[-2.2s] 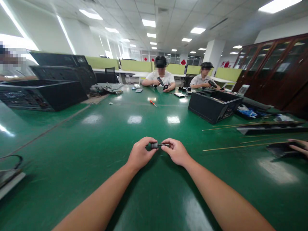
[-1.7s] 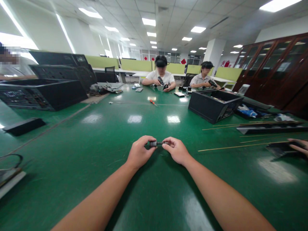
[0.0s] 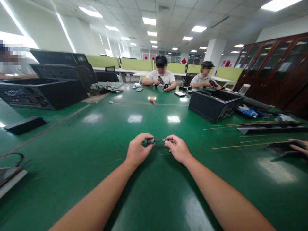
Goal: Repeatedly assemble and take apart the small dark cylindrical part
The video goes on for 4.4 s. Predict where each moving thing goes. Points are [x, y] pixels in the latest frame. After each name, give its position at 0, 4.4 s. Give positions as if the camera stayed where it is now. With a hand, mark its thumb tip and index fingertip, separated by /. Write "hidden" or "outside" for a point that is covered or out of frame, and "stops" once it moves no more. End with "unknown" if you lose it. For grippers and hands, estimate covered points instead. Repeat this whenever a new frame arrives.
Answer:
small dark cylindrical part with shaft: [151, 141] [100, 145]
left hand: [152, 144]/[153, 139] [112, 146]/[105, 142]
right hand: [165, 142]/[165, 141] [162, 147]/[159, 142]

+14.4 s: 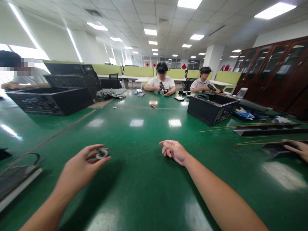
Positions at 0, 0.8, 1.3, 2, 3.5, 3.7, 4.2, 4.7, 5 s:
small dark cylindrical part with shaft: [101, 154] [154, 145] [155, 147] [155, 148] [153, 145] [153, 144] stops
left hand: [121, 154]/[113, 145] [155, 148]/[155, 143] [157, 149]/[157, 145] [157, 149]/[157, 145] [155, 148]/[155, 142] [155, 147]/[154, 142] stops
right hand: [163, 144]/[160, 145] [160, 150]/[160, 144] [160, 149]/[160, 146] [160, 149]/[159, 147] [162, 146]/[162, 146] [163, 145]/[162, 145] stops

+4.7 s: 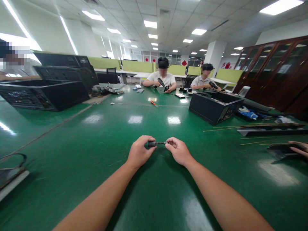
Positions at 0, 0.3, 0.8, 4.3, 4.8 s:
small dark cylindrical part with shaft: [153, 144] [152, 143] [152, 143] hidden [142, 141]
right hand: [166, 145]/[166, 145] [167, 145]/[166, 145] [167, 144]/[166, 144] [165, 145]/[161, 149] [166, 145]/[164, 141]

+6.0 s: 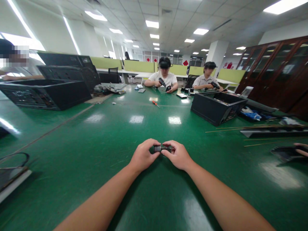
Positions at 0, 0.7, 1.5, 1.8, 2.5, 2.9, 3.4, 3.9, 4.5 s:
small dark cylindrical part with shaft: [158, 148] [158, 149] [157, 149] [158, 148] [156, 147] [156, 147] [155, 146] [154, 146] [153, 143]
small metal coil spring: [167, 148] [167, 149] [168, 148] [168, 148] [169, 147] [169, 147] [170, 146] [172, 145] [175, 143]
left hand: [159, 151]/[160, 147] [160, 151]/[160, 147] [159, 151]/[160, 146] [158, 151]/[160, 146] [157, 150]/[159, 145] [157, 149]/[158, 145] [156, 149]/[157, 144] [156, 148]/[157, 144] [155, 146]/[154, 140]
right hand: [163, 152]/[162, 147] [164, 151]/[162, 149] [164, 151]/[163, 149] [164, 150]/[163, 149] [166, 149]/[164, 148] [166, 149]/[165, 148] [167, 148]/[166, 148] [168, 147]/[167, 147] [172, 141]/[172, 144]

